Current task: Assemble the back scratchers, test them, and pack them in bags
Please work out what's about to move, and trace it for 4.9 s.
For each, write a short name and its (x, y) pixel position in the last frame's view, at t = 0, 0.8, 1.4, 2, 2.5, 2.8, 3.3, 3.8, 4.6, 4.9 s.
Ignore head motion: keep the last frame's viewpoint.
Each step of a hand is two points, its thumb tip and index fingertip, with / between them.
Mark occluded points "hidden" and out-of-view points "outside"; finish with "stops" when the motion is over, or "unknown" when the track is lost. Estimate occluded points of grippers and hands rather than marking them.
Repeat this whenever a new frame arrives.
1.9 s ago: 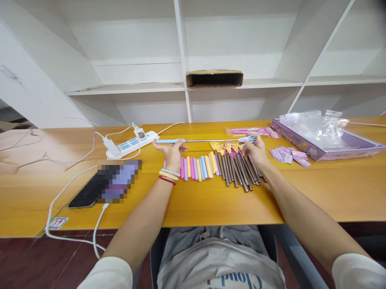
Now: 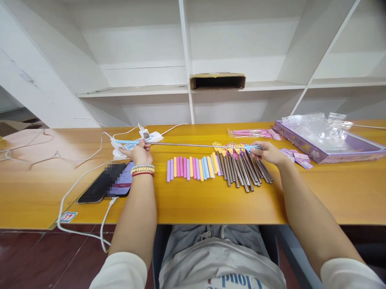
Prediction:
blue telescopic back scratcher: (189, 144) (206, 143) (214, 151) (208, 152) (202, 144) (202, 142) (204, 141) (211, 139) (213, 142) (208, 146)
left hand: (144, 142)/(123, 139) (146, 140)/(133, 138) (215, 160)/(191, 139) (210, 153)/(183, 142) (180, 139)/(151, 135) (160, 139)/(134, 131) (146, 141)/(123, 135) (154, 137)/(133, 131) (182, 143)/(166, 139) (197, 148)/(179, 141)
right hand: (250, 152)/(252, 152) (271, 144)/(272, 145) (228, 154)/(229, 153) (222, 165)/(218, 163) (240, 151)/(238, 151) (257, 147)/(258, 149) (277, 140)/(279, 143) unknown

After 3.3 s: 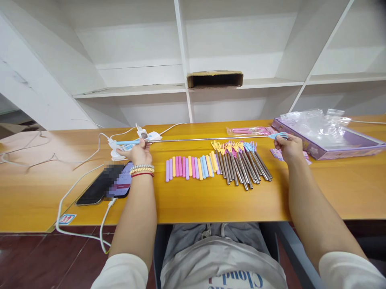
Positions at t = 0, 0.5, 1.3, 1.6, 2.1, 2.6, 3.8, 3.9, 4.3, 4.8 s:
blue telescopic back scratcher: (202, 140) (209, 138) (211, 141) (206, 144) (211, 144) (223, 148) (222, 155) (222, 154) (207, 142) (205, 144)
left hand: (144, 141)/(120, 135) (152, 137)/(130, 131) (180, 143)/(164, 139) (195, 147)/(176, 141) (204, 149)/(188, 138) (212, 154)/(213, 154) (217, 165)/(218, 163) (217, 164)/(217, 163) (206, 154)/(204, 150) (205, 154)/(203, 149)

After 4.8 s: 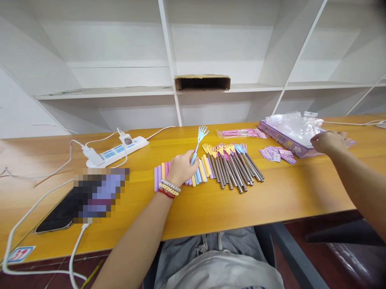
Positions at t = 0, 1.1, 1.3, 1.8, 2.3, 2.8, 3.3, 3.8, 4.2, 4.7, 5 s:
blue telescopic back scratcher: (197, 148) (185, 150) (184, 147) (188, 149) (190, 149) (198, 157) (192, 149) (190, 149) (197, 149) (204, 151) (204, 151)
clear plastic bag: hidden (205, 132) (202, 138) (203, 136) (207, 131) (196, 129) (177, 129) (188, 149) (185, 150) (168, 146) (168, 145)
left hand: (197, 158)/(195, 153) (203, 158)/(192, 156) (201, 156)/(192, 155) (201, 156)/(194, 156) (203, 157)/(196, 156) (202, 152)/(205, 160) (201, 151)/(203, 151) (196, 150)/(202, 146) (192, 148)/(200, 148) (181, 148)/(174, 141) (181, 147)/(174, 142)
right hand: (313, 143)/(311, 140) (210, 170)/(202, 169) (207, 171)/(203, 165) (212, 159)/(211, 153) (211, 161)/(210, 152) (215, 159)/(210, 160) (210, 162)/(209, 161) (203, 175)/(204, 165) (208, 168)/(205, 163) (215, 159)/(218, 161) (215, 159)/(217, 161)

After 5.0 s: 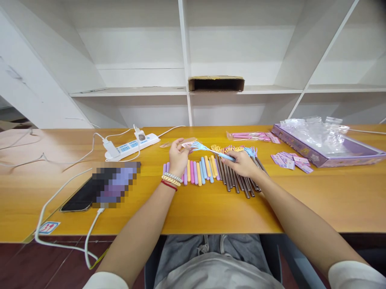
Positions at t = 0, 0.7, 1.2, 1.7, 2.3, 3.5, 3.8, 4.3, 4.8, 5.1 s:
clear plastic bag: (178, 143) (181, 142) (186, 143) (177, 149) (180, 148) (189, 141) (181, 140) (163, 130) (176, 137) (185, 143)
left hand: (190, 145)/(184, 140) (194, 146)/(182, 139) (196, 147)/(187, 138) (201, 151)/(194, 137) (204, 155)/(197, 136) (188, 146)/(195, 146) (187, 141)/(195, 144) (203, 147)/(203, 145) (195, 144)/(196, 146) (201, 147)/(201, 147)
right hand: (223, 160)/(226, 162) (226, 156)/(229, 159) (225, 157)/(228, 160) (222, 158)/(228, 162) (222, 158)/(227, 161) (223, 156)/(227, 159) (219, 159)/(227, 162) (219, 159)/(226, 166) (219, 160)/(222, 151) (220, 161)/(223, 148)

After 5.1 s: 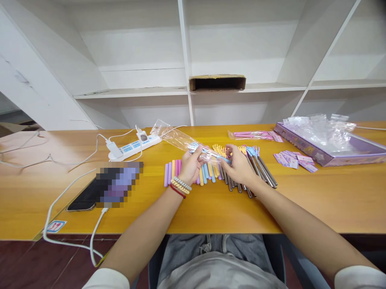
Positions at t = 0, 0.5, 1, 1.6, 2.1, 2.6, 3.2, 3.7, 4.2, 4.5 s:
blue telescopic back scratcher: (209, 154) (198, 152) (196, 152) (209, 157) (199, 153) (197, 149) (198, 152) (204, 155) (203, 149) (202, 148)
clear plastic bag: (186, 143) (184, 146) (185, 146) (194, 144) (190, 147) (192, 145) (195, 150) (204, 157) (201, 148) (199, 147)
left hand: (202, 147)/(203, 147) (185, 139)/(187, 141) (181, 139)/(183, 141) (203, 146)/(204, 148) (194, 142)/(196, 145) (203, 147)/(204, 149) (204, 148)/(205, 152) (211, 151)/(213, 156) (213, 156)/(211, 151) (212, 156)/(211, 149)
right hand: (222, 160)/(225, 147) (224, 165)/(219, 159) (222, 170)/(221, 161) (222, 174)/(218, 166) (222, 172)/(218, 168) (218, 173)/(214, 160) (219, 169)/(216, 157) (219, 180)/(213, 163) (219, 174)/(214, 159) (220, 173)/(215, 160)

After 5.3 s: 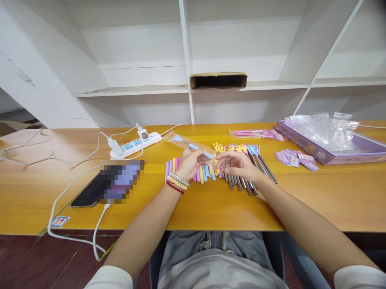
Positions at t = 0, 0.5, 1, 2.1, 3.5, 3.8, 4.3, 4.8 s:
blue telescopic back scratcher: (191, 145) (196, 140) (200, 139) (217, 144) (221, 145) stops
clear plastic bag: (189, 145) (194, 138) (194, 134) (215, 131) (223, 136) stops
left hand: (207, 151)/(201, 149) (214, 153)/(206, 145) (215, 154)/(207, 144) (219, 168)/(221, 158) (220, 169)/(218, 160) (219, 169)/(218, 159) (218, 168)/(219, 162) (213, 167)/(216, 163)
right hand: (224, 171)/(217, 159) (221, 165)/(221, 164) (220, 158)/(222, 161) (222, 169)/(220, 170) (225, 170)/(220, 171) (224, 170)/(220, 171) (225, 168)/(219, 169) (222, 170)/(216, 172)

